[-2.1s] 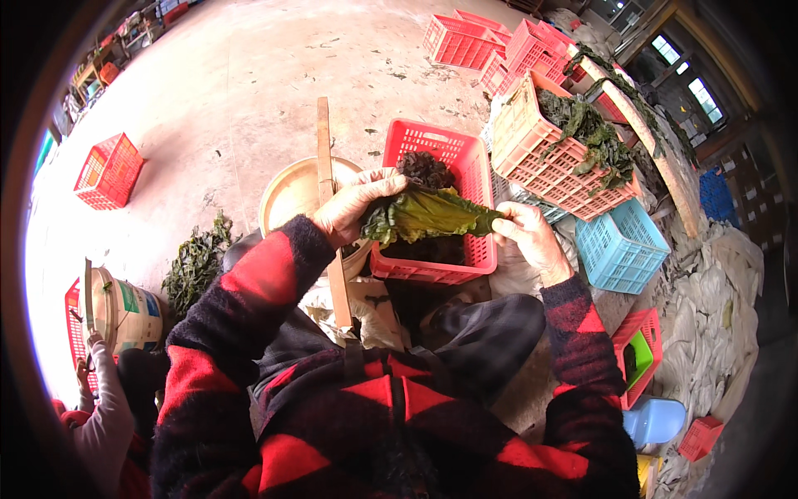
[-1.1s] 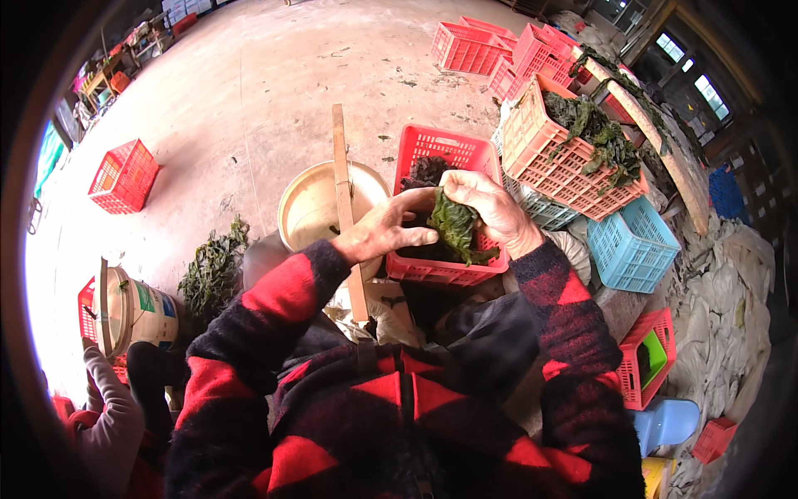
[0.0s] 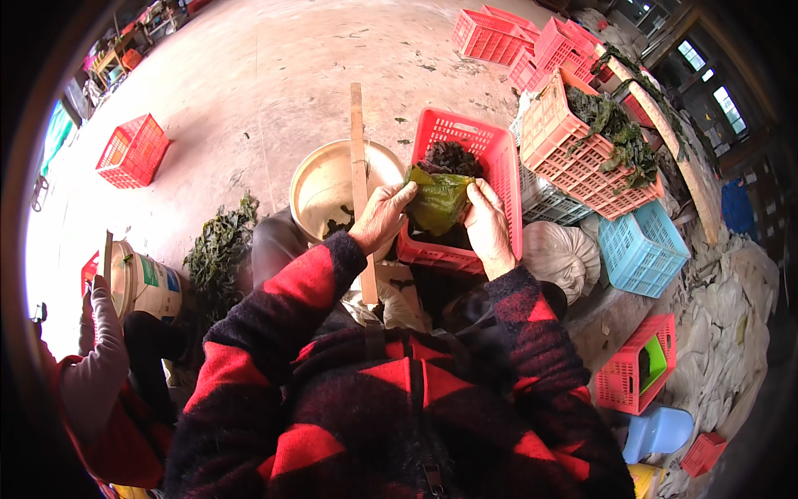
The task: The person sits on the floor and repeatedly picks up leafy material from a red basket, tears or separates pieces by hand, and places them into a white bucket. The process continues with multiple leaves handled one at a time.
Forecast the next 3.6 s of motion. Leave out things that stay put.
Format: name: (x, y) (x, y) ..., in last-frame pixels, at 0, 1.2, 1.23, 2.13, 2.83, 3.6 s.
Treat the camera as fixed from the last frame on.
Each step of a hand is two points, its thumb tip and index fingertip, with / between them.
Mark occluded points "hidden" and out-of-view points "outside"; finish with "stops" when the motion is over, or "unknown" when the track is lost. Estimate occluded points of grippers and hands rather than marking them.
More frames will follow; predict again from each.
green kelp leaf: (438, 201) (374, 162) (374, 166) (376, 173) (412, 191) (426, 208)
left hand: (418, 185)/(431, 189) (358, 148)/(361, 150) (357, 147)/(359, 150) (367, 132)/(376, 135) (410, 149)/(423, 155) (435, 193)/(433, 174)
right hand: (469, 189)/(460, 179) (387, 141)/(389, 149) (384, 144)/(387, 151) (425, 209)/(423, 220) (445, 229)/(448, 228) (427, 184)/(420, 181)

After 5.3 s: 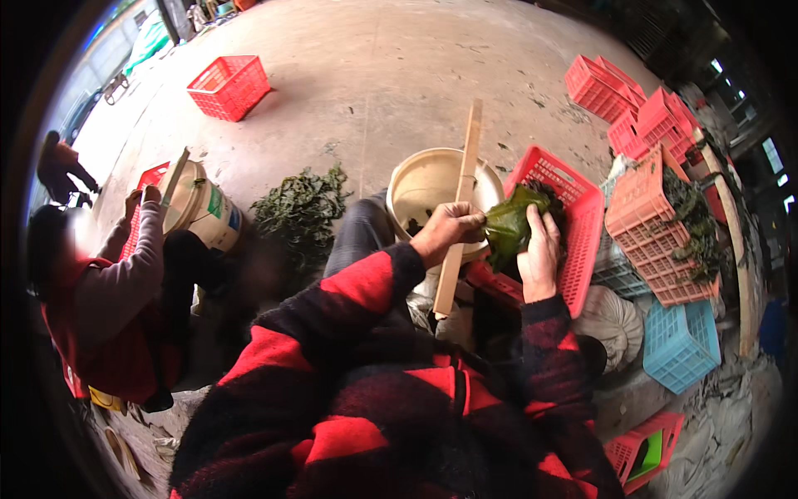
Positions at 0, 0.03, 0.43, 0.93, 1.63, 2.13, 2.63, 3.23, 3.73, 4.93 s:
green kelp leaf: (511, 222) (511, 223) (504, 227) (491, 183) (500, 181) (503, 215) (614, 240) (539, 253) (493, 262) (482, 178)
left hand: (481, 215)/(485, 222) (480, 215)/(485, 222) (496, 206)/(500, 213) (479, 164)/(478, 171) (484, 165)/(482, 170) (448, 141)/(452, 151) (487, 189)/(491, 195) (533, 267)/(540, 240) (504, 246)/(510, 241) (475, 161)/(474, 160)
right hand: (535, 207)/(526, 200) (534, 206)/(526, 199) (521, 208)/(508, 203) (504, 165)/(507, 179) (518, 172)/(507, 171) (589, 216)/(582, 215) (618, 230)/(618, 234) (569, 213)/(554, 218) (518, 231)/(502, 235) (494, 160)/(495, 163)

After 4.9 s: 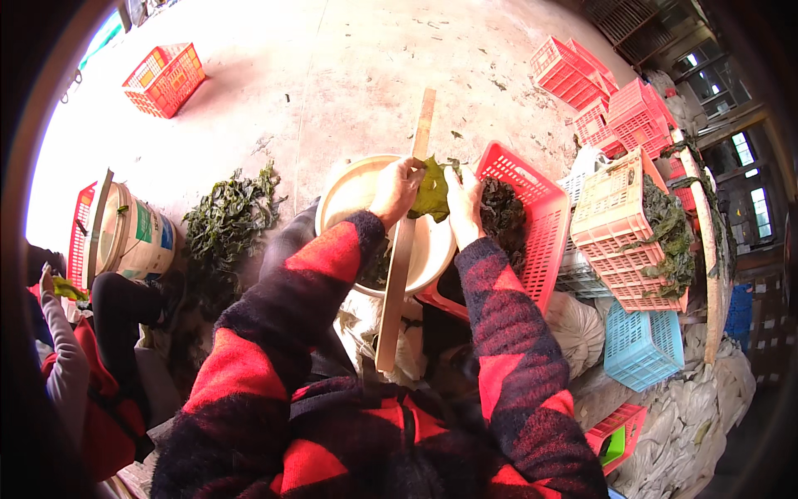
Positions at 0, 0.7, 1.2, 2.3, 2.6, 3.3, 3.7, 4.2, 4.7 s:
green kelp leaf: (430, 191) (548, 258) (514, 299) (451, 297) (439, 283) (454, 304) (471, 305) (472, 317) (467, 303)
left hand: (422, 172)/(421, 169) (425, 239)/(433, 254) (458, 355)/(460, 337) (448, 256)/(456, 256) (443, 247)/(449, 249) (450, 267)/(458, 275) (460, 238)/(466, 256) (470, 298)/(475, 306) (470, 318)/(481, 306)
right hand: (446, 168)/(447, 171) (571, 240)/(562, 230) (518, 301)/(512, 283) (477, 330)/(473, 308) (473, 331)/(468, 321) (511, 319)/(501, 325) (519, 319)/(510, 325) (505, 316)/(492, 316) (472, 306)/(467, 293)

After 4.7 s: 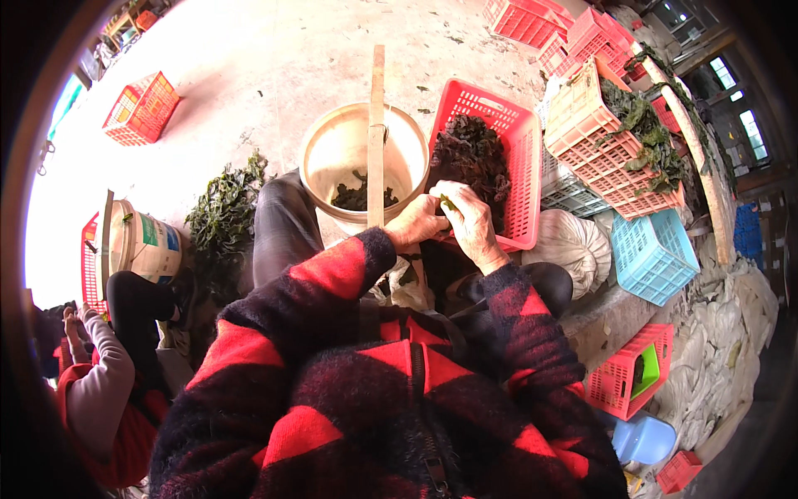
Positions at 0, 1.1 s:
green kelp leaf: (445, 205) (420, 209)
left hand: (454, 221)/(462, 210) (412, 213)/(414, 208)
right hand: (448, 201)/(440, 190) (422, 215)/(428, 202)

